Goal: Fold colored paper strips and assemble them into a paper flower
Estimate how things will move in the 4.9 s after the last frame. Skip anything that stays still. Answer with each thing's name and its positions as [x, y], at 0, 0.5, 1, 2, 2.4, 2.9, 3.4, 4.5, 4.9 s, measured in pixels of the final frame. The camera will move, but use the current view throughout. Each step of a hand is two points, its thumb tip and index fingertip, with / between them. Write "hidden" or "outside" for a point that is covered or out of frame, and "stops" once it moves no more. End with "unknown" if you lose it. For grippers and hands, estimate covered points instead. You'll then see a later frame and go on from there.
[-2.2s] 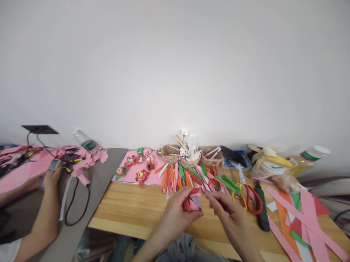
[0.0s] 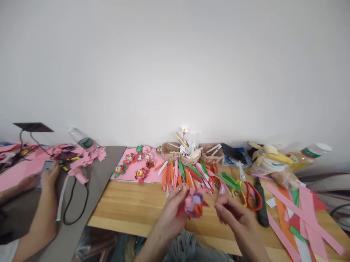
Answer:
left hand: [189, 187]/[190, 192] [193, 190]/[194, 195] [194, 203]/[198, 199] [193, 202]/[195, 199] [207, 219]/[199, 190] [207, 213]/[197, 191] [184, 193]/[193, 189] [196, 191]/[196, 195] [199, 196]/[199, 198]
right hand: [210, 203]/[215, 211] [198, 204]/[196, 196] [203, 205]/[195, 194] [206, 204]/[202, 195] [211, 199]/[209, 196] [209, 204]/[202, 201] [197, 220]/[203, 188] [204, 195]/[199, 189] [203, 201]/[196, 195]

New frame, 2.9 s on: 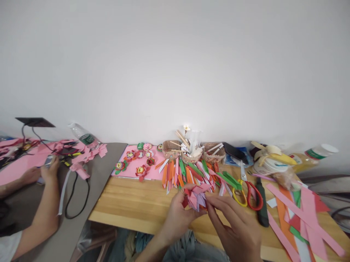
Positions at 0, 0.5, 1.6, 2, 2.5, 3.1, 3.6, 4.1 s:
multicolored paper flower: [197, 198] [197, 201] [199, 206] [201, 205] [209, 213] [214, 222] [213, 227] [217, 234]
left hand: [209, 211]/[199, 190] [186, 191]/[195, 187] [197, 190]/[198, 193] [200, 195]/[201, 197] [205, 203]/[203, 201] [217, 210]/[206, 207] [209, 216]/[210, 214] [219, 230]/[213, 226]
right hand: [211, 203]/[204, 199] [199, 218]/[205, 186] [206, 193]/[200, 187] [204, 199]/[198, 194] [208, 200]/[208, 207] [214, 210]/[215, 210] [215, 217]/[219, 225] [219, 223]/[227, 235]

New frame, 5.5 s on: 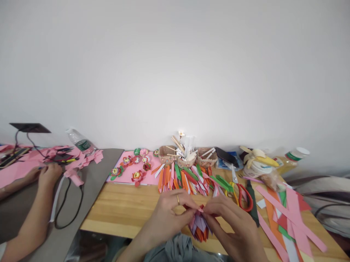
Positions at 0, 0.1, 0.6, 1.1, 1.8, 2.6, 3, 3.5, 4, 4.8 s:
multicolored paper flower: [200, 223] [200, 222] [196, 221] [196, 212] [197, 192] [195, 190] [196, 190] [196, 191] [201, 203] [200, 208]
left hand: [196, 208]/[202, 213] [196, 207]/[202, 212] [195, 206]/[198, 209] [193, 203]/[198, 207] [197, 192]/[197, 191] [190, 185]/[191, 189] [189, 185]/[189, 190] [187, 184]/[185, 188] [193, 190]/[191, 191] [199, 200]/[204, 195]
right hand: [206, 211]/[205, 218] [206, 210]/[205, 216] [204, 206]/[204, 214] [204, 201]/[201, 207] [206, 193]/[200, 193] [198, 195]/[202, 207] [200, 197]/[205, 210] [210, 201]/[212, 213] [203, 190]/[200, 188] [208, 200]/[203, 200]

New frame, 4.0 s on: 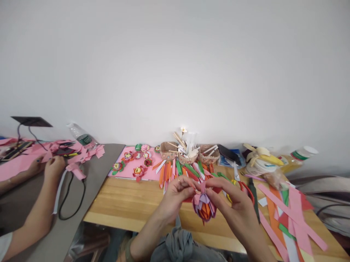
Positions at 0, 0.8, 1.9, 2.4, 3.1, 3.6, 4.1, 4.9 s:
multicolored paper flower: [203, 202] [203, 206] [204, 211] [198, 218] [199, 212] [197, 202] [194, 186] [197, 190]
left hand: [195, 188]/[193, 189] [202, 199]/[208, 193] [207, 207]/[203, 206] [203, 202]/[201, 202] [200, 198]/[201, 197] [186, 185]/[195, 181] [202, 195]/[200, 179] [201, 192]/[200, 191]
right hand: [206, 188]/[203, 187] [211, 199]/[207, 199] [207, 201]/[209, 208] [204, 202]/[204, 207] [204, 202]/[203, 207] [209, 199]/[206, 202] [211, 191]/[208, 196] [198, 194]/[201, 203]

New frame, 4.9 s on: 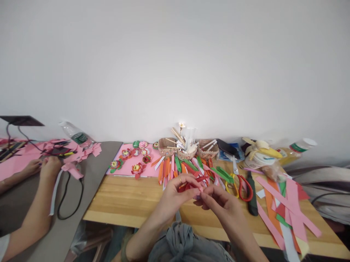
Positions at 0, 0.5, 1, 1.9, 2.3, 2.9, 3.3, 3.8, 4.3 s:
multicolored paper flower: [197, 187] [197, 187] [195, 188] [195, 199] [198, 206] [207, 206] [214, 212] [208, 212] [209, 216]
left hand: [201, 189]/[201, 188] [197, 179]/[194, 183] [195, 177]/[193, 182] [194, 183]/[195, 184] [195, 183]/[196, 183] [206, 223]/[206, 200] [207, 226]/[209, 201] [204, 224]/[214, 215] [203, 227]/[209, 222]
right hand: [199, 191]/[201, 200] [198, 194]/[202, 204] [198, 196]/[202, 206] [218, 256]/[202, 173] [193, 216]/[190, 193] [208, 226]/[205, 194] [211, 225]/[213, 196] [218, 218]/[213, 205] [221, 219]/[213, 208]

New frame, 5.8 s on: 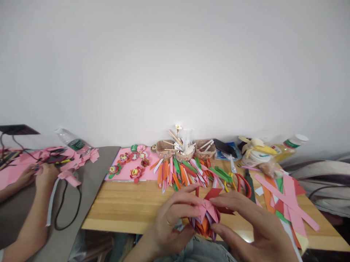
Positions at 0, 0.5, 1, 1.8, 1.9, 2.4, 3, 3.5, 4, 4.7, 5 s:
multicolored paper flower: [206, 215] [203, 212] [202, 204] [201, 210] [202, 212] [201, 215] [202, 213] [195, 209] [200, 212] [199, 213] [198, 207]
left hand: [199, 226]/[204, 214] [197, 220]/[202, 208] [201, 223]/[181, 172] [199, 218]/[194, 194] [198, 220]/[194, 197] [203, 216]/[196, 204] [205, 220]/[199, 199] [185, 211]/[189, 193] [192, 221]/[195, 199] [190, 212]/[194, 200] [190, 199]/[192, 191]
right hand: [211, 219]/[210, 206] [211, 221]/[210, 212] [197, 231]/[195, 183] [200, 239]/[195, 200] [200, 238]/[195, 202] [193, 236]/[199, 212] [200, 214]/[201, 204] [206, 226]/[195, 192] [211, 217]/[204, 207] [202, 226]/[199, 207] [208, 213]/[198, 196]

